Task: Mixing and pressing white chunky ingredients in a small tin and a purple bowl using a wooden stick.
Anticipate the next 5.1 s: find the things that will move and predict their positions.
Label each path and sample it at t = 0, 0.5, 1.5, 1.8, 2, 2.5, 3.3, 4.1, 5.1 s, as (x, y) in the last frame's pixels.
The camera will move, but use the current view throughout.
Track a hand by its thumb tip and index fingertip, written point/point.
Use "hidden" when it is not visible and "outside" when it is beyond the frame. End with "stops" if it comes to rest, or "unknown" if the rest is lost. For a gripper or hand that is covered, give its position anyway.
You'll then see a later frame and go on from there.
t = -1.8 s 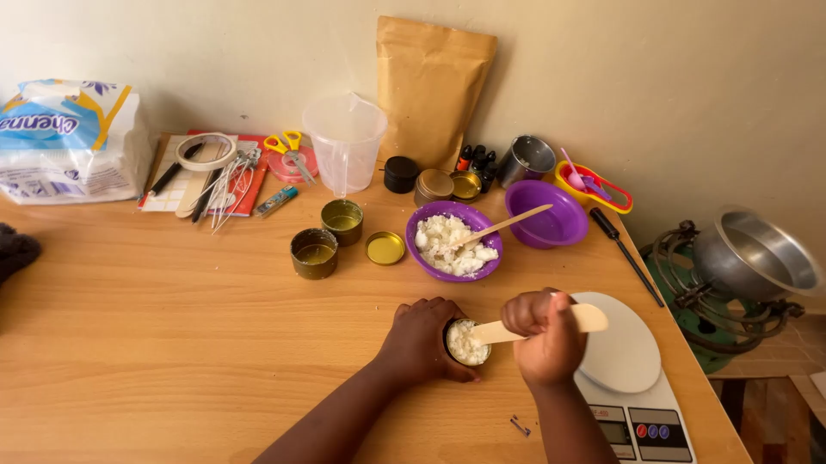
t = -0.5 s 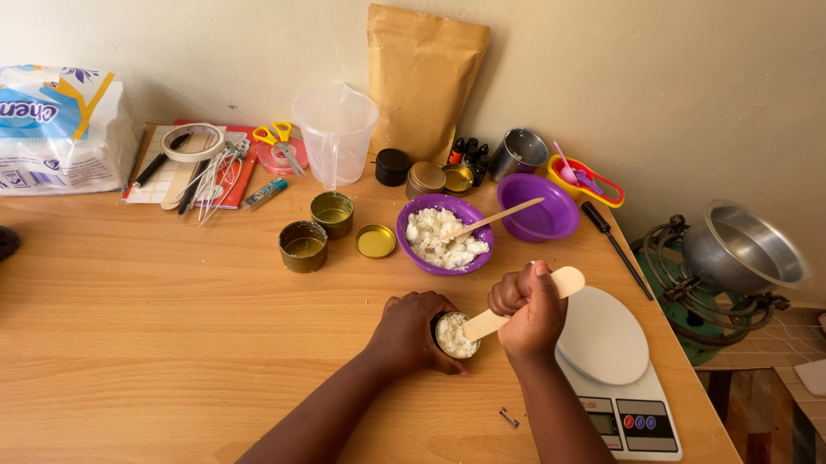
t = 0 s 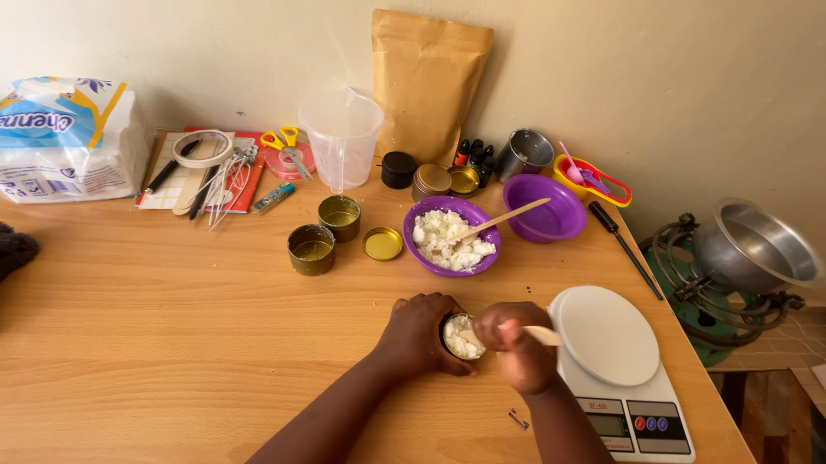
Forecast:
flat wooden stick: (512, 335) (520, 317) (541, 319) (546, 324) (539, 324) (526, 329) (536, 324) (542, 321) (539, 318)
right hand: (505, 324)/(514, 350) (524, 282)/(528, 320) (568, 293)/(552, 324) (578, 299)/(557, 330) (568, 296)/(549, 329) (547, 301)/(533, 336) (562, 292)/(547, 325) (579, 285)/(559, 321) (573, 282)/(554, 318)

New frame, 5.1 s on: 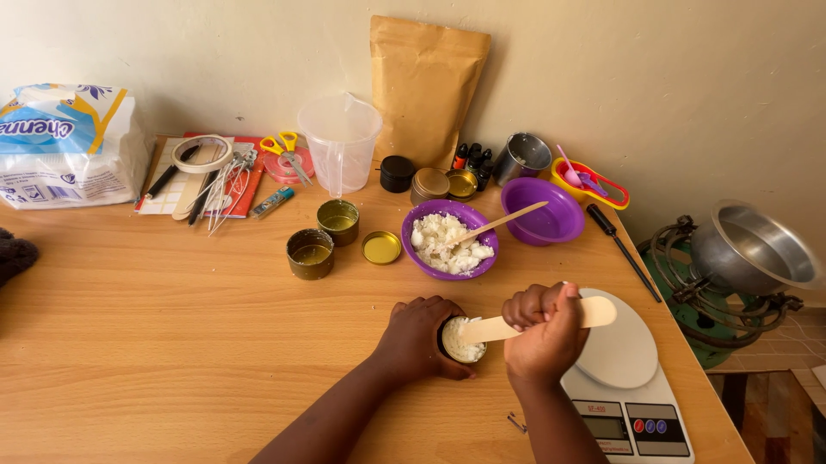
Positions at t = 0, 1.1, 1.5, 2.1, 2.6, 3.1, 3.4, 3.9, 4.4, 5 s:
flat wooden stick: (537, 322) (533, 317) (520, 323) (479, 338) (523, 323) (513, 326) (511, 329) (513, 331) (531, 323) (517, 330)
right hand: (570, 287)/(552, 322) (559, 283)/(546, 316) (534, 288)/(527, 322) (455, 336)/(470, 356) (553, 282)/(541, 318) (534, 290)/(521, 326) (525, 296)/(515, 330) (488, 321)/(492, 353) (564, 288)/(549, 322) (495, 319)/(494, 349)

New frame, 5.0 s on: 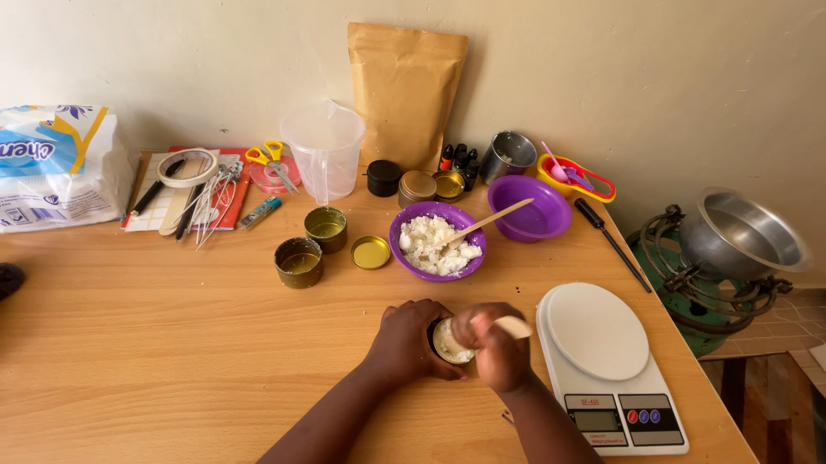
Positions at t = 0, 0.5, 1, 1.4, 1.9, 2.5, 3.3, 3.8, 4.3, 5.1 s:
small metal tin with white chunks: (450, 342) (450, 341) (451, 342) (452, 343) (454, 344) (453, 342) (453, 341) (455, 342) (454, 343) (369, 323)
flat wooden stick: (501, 329) (503, 322) (514, 324) (513, 309) (489, 299) (511, 304) (499, 311) (493, 303) (498, 287) (403, 273)
left hand: (462, 381)/(450, 322) (462, 382)/(449, 323) (464, 382)/(450, 322) (463, 382)/(449, 323) (465, 383)/(450, 324) (464, 382)/(451, 322) (463, 382)/(450, 324) (465, 382)/(451, 321) (461, 377)/(452, 317) (390, 348)/(359, 306)
right hand: (478, 318)/(480, 348) (515, 282)/(515, 316) (536, 294)/(526, 326) (545, 279)/(535, 304) (493, 280)/(501, 285) (518, 283)/(511, 303) (504, 283)/(499, 310) (502, 270)/(495, 294) (513, 263)/(496, 262) (430, 301)/(429, 265)

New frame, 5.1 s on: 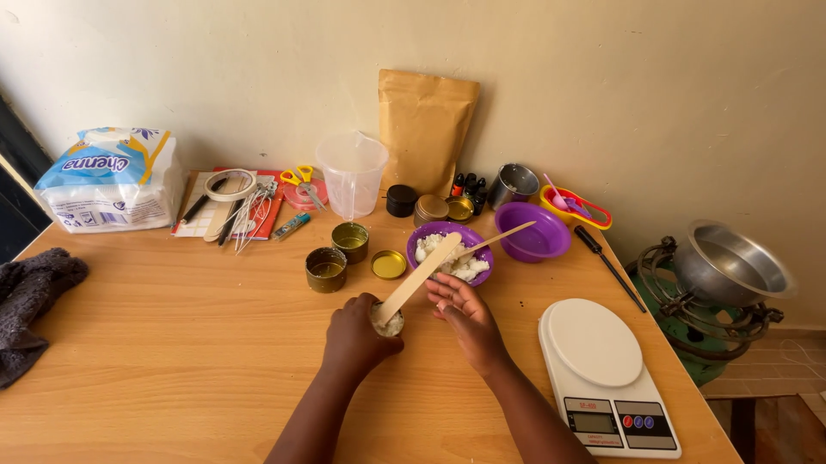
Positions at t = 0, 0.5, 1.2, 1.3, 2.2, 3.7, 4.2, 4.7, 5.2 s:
small metal tin with white chunks: (386, 322) (377, 317) (349, 316) (349, 316) (339, 316) stops
flat wooden stick: (418, 278) (408, 280) (365, 271) (358, 271) (346, 272) stops
purple bowl with white chunks and a stick: (450, 255) (450, 255) (450, 255) (450, 255) (453, 257) (447, 309) (449, 307) stops
left hand: (404, 347)/(377, 309) (395, 339)/(361, 306) (370, 337)/(328, 312) (371, 331)/(324, 311) (424, 233)/(405, 245) (393, 287)/(402, 294) (393, 291)/(401, 287) (411, 311)/(394, 305) (406, 312)/(407, 319)
right hand: (441, 305)/(441, 274) (436, 296)/(431, 291) (361, 285)/(361, 288) (353, 284)/(356, 288) (497, 280)/(498, 265) (503, 296)/(494, 302) (497, 297)/(496, 296) (489, 302)/(495, 304) (505, 288)/(500, 283)

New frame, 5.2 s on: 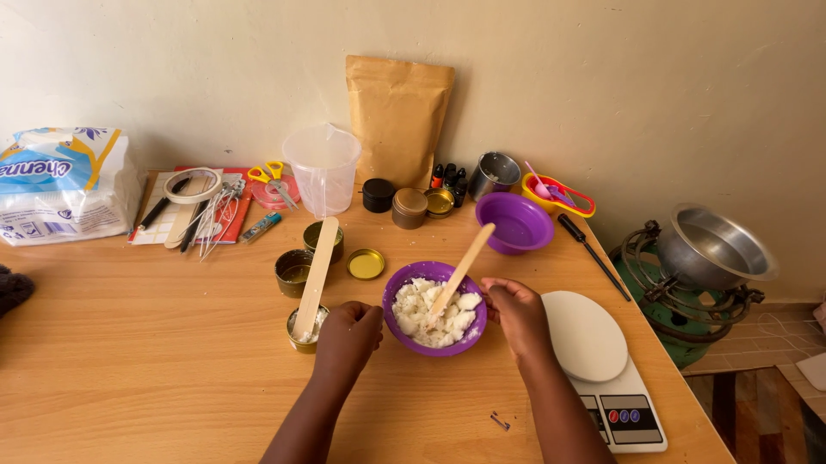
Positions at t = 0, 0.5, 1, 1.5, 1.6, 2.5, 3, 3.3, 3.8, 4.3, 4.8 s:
purple bowl with white chunks and a stick: (435, 308) (434, 309) (439, 304) (447, 305) (446, 305) (453, 301) (455, 301) (458, 298) (458, 306) (462, 303) (465, 301)
left hand: (383, 318)/(385, 325) (378, 317)/(380, 323) (392, 321)/(389, 316) (402, 330)/(401, 331) (403, 328)/(400, 330) (414, 326)/(398, 335) (414, 320)/(396, 332) (416, 316)/(410, 322) (418, 332)/(422, 338) (427, 333)/(425, 336) (426, 333)/(417, 339)
right hand: (487, 287)/(482, 281) (493, 289)/(484, 280) (408, 339)/(415, 332) (409, 339)/(421, 341) (410, 337)/(420, 341) (418, 330)/(431, 336) (423, 331)/(433, 334) (429, 327)/(437, 325) (484, 295)/(485, 278) (434, 335)/(440, 335) (431, 335)/(441, 339)

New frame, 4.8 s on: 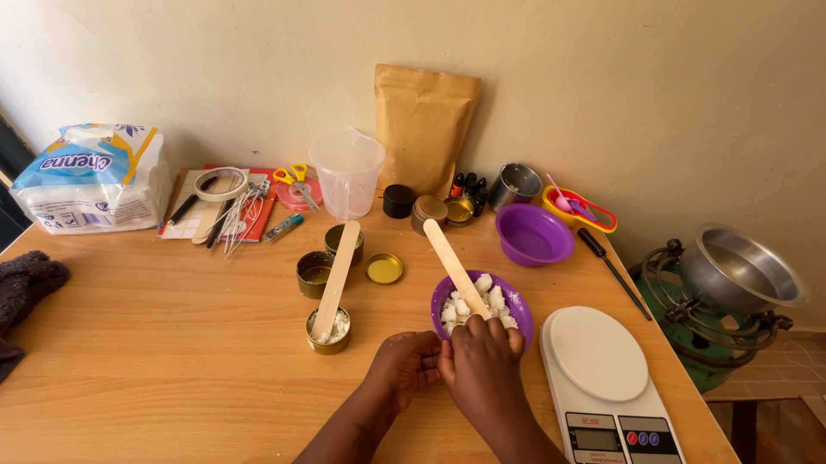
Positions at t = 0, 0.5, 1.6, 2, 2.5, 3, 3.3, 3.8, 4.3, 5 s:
purple bowl with white chunks and a stick: (481, 312) (481, 313) (482, 314) (484, 315) (480, 317) (476, 318) (472, 317) (470, 320) (461, 320) (457, 310)
left hand: (442, 342)/(433, 347) (443, 340)/(428, 348) (433, 321)/(431, 325) (431, 323)/(439, 321) (424, 318)/(434, 312) (409, 319)/(425, 310) (406, 318)/(422, 308) (405, 311)/(416, 306) (412, 314)/(414, 297) (474, 377)/(417, 279)
right hand: (446, 344)/(456, 349) (446, 340)/(457, 347) (502, 313)/(515, 295) (532, 314)/(526, 305) (534, 312)/(524, 319) (528, 309)/(528, 324) (525, 308)/(525, 328) (518, 319)/(533, 330) (513, 308)/(520, 333) (513, 312)/(502, 306)

